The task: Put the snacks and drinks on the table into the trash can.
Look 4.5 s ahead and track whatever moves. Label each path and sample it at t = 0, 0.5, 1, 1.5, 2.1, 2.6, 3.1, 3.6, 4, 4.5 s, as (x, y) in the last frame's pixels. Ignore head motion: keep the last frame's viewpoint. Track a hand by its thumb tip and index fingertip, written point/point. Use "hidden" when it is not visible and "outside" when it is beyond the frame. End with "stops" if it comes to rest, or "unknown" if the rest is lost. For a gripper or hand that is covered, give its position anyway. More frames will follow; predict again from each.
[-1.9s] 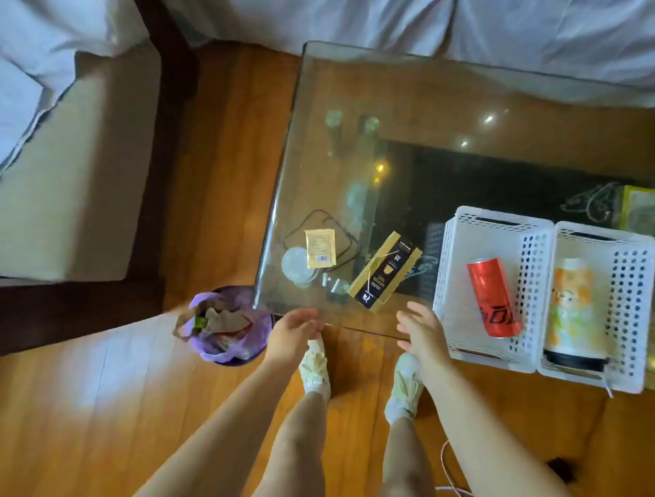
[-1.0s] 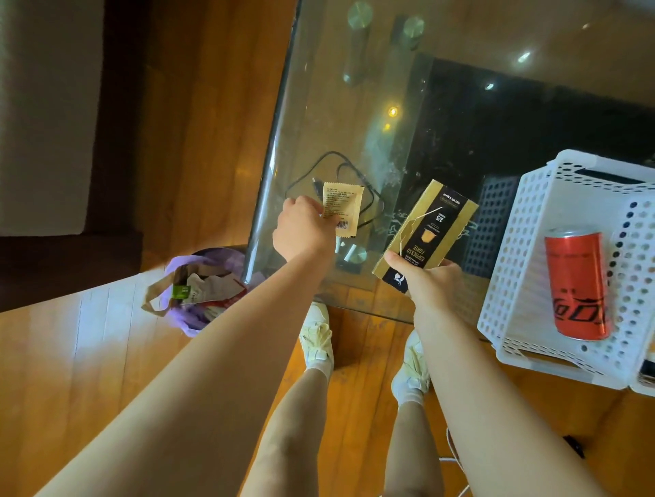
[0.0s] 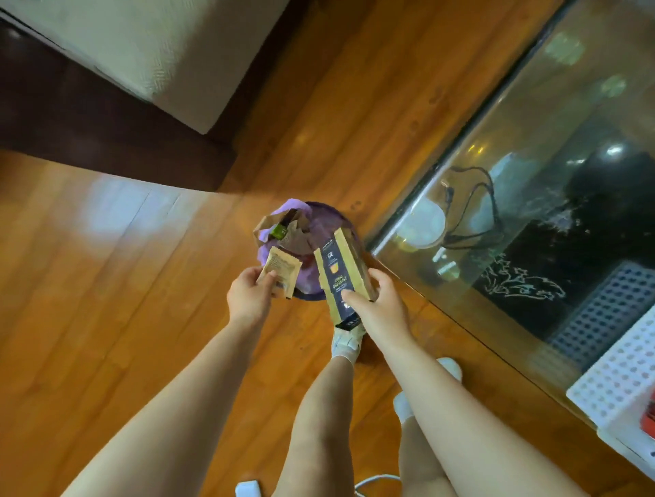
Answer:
small tan sachet: (280, 272) (298, 241) (298, 241) hidden hidden hidden hidden hidden hidden hidden
black and gold coffee box: (343, 277) (326, 255) (326, 255) (326, 255) (326, 255) (326, 255) (326, 255) (326, 255) hidden hidden
red cola can: (649, 415) (649, 415) (649, 415) (649, 415) outside outside (361, 372) (283, 293) (299, 258) (296, 266)
printed drink cup with black lid: outside outside outside outside outside outside (549, 389) (341, 300) (330, 260) (331, 258)
left hand: (270, 269)/(272, 269) (299, 278)/(298, 266) (569, 362)/(580, 352) outside outside outside (361, 392)/(353, 372) (274, 286)/(269, 293) (287, 251)/(294, 263) (270, 272)/(278, 272)
right hand: (343, 289)/(360, 266) (384, 300)/(386, 280) outside outside outside outside (521, 409)/(505, 370) (337, 304)/(363, 303) (327, 255)/(343, 271) (354, 262)/(361, 275)

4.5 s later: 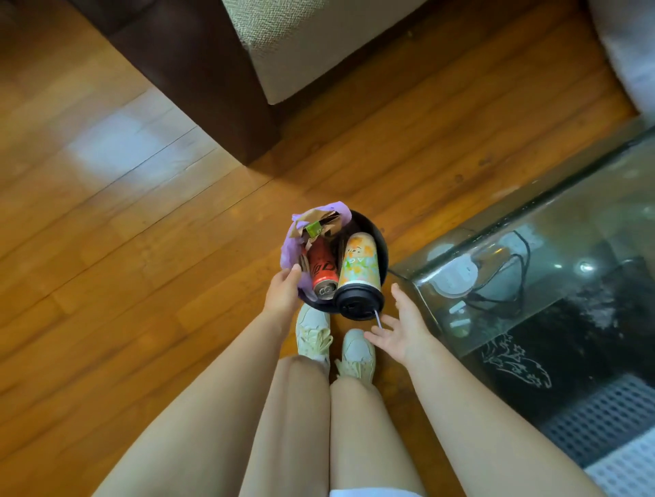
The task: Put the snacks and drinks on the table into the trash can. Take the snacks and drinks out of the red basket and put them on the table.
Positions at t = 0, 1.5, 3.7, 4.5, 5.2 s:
left hand: (296, 265)/(301, 268) outside outside outside outside
right hand: (386, 285)/(382, 300) outside outside outside outside

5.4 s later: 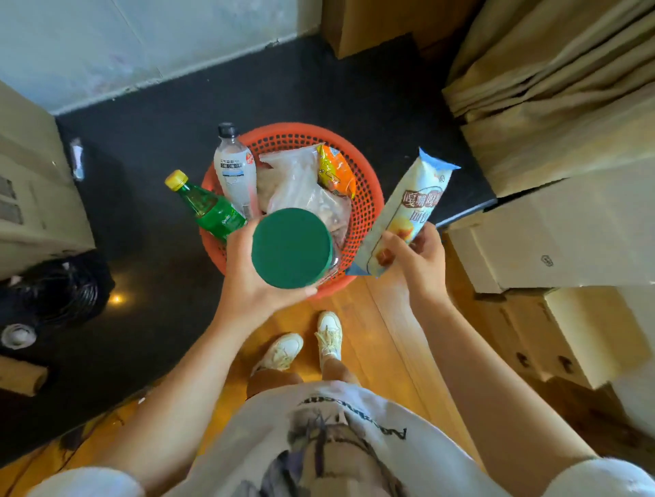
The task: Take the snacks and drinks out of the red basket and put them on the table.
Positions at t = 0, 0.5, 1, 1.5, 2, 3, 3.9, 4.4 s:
clear jar with green lid: (297, 251) (387, 388) outside outside outside hidden outside outside
light blue bread packet: (405, 215) outside outside outside outside hidden outside outside
left hand: (318, 294)/(277, 218) (375, 392)/(376, 302) outside outside outside unknown
right hand: (384, 235)/(397, 223) outside outside outside outside outside outside outside

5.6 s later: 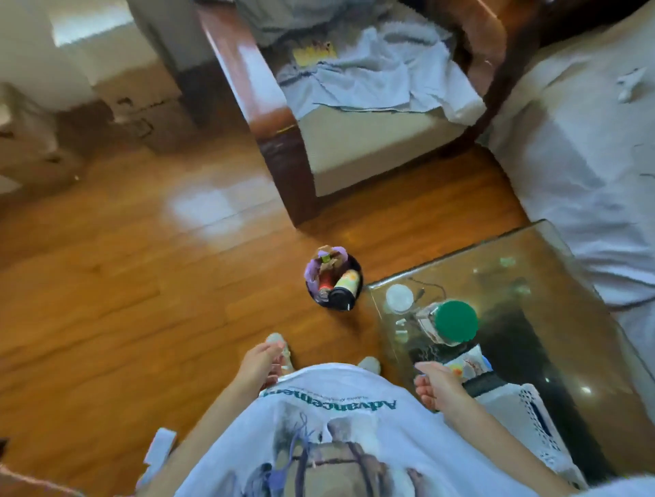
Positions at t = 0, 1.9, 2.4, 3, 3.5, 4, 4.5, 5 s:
left hand: (282, 347)/(287, 350) outside outside outside outside outside outside outside
right hand: (417, 368)/(414, 371) outside outside outside outside outside outside outside

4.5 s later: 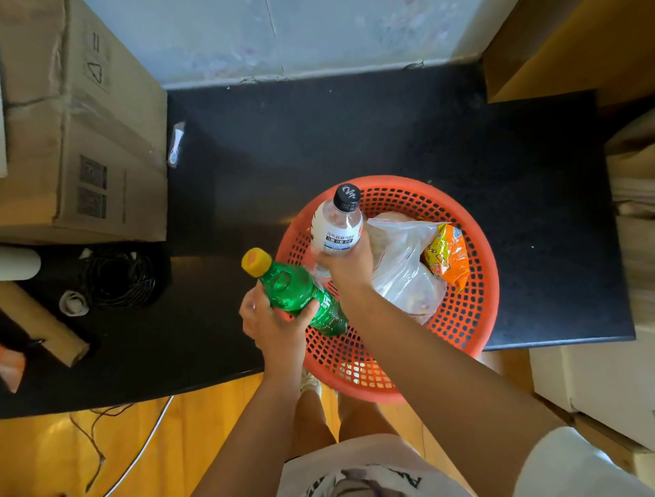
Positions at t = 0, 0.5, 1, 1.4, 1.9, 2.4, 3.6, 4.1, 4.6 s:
green soda bottle with yellow cap: (297, 292) (300, 293) (305, 434) outside hidden hidden hidden hidden hidden
white and pink bottle with black cap: (336, 227) (438, 238) outside outside outside hidden hidden hidden hidden
left hand: (316, 301)/(274, 282) (320, 311)/(286, 273) (277, 335)/(337, 339) outside unknown
right hand: (309, 252)/(337, 232) (412, 252)/(401, 229) outside/(508, 396) outside unknown

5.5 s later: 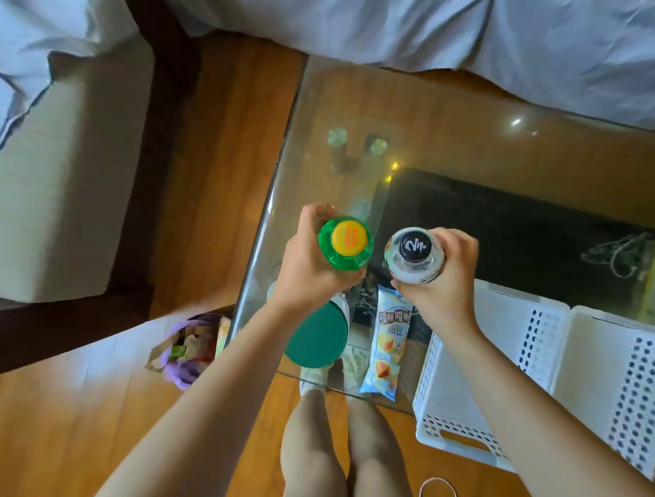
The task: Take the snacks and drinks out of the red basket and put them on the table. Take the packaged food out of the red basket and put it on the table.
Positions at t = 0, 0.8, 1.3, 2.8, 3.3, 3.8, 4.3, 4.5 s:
green soda bottle with yellow cap: (345, 244) (339, 244) (339, 262) outside hidden hidden hidden hidden
left hand: (367, 272)/(338, 218) (355, 275)/(336, 223) (361, 278)/(337, 222) outside outside outside outside outside
right hand: (389, 280)/(416, 245) (386, 286)/(421, 244) (387, 290)/(418, 252) outside outside outside outside outside

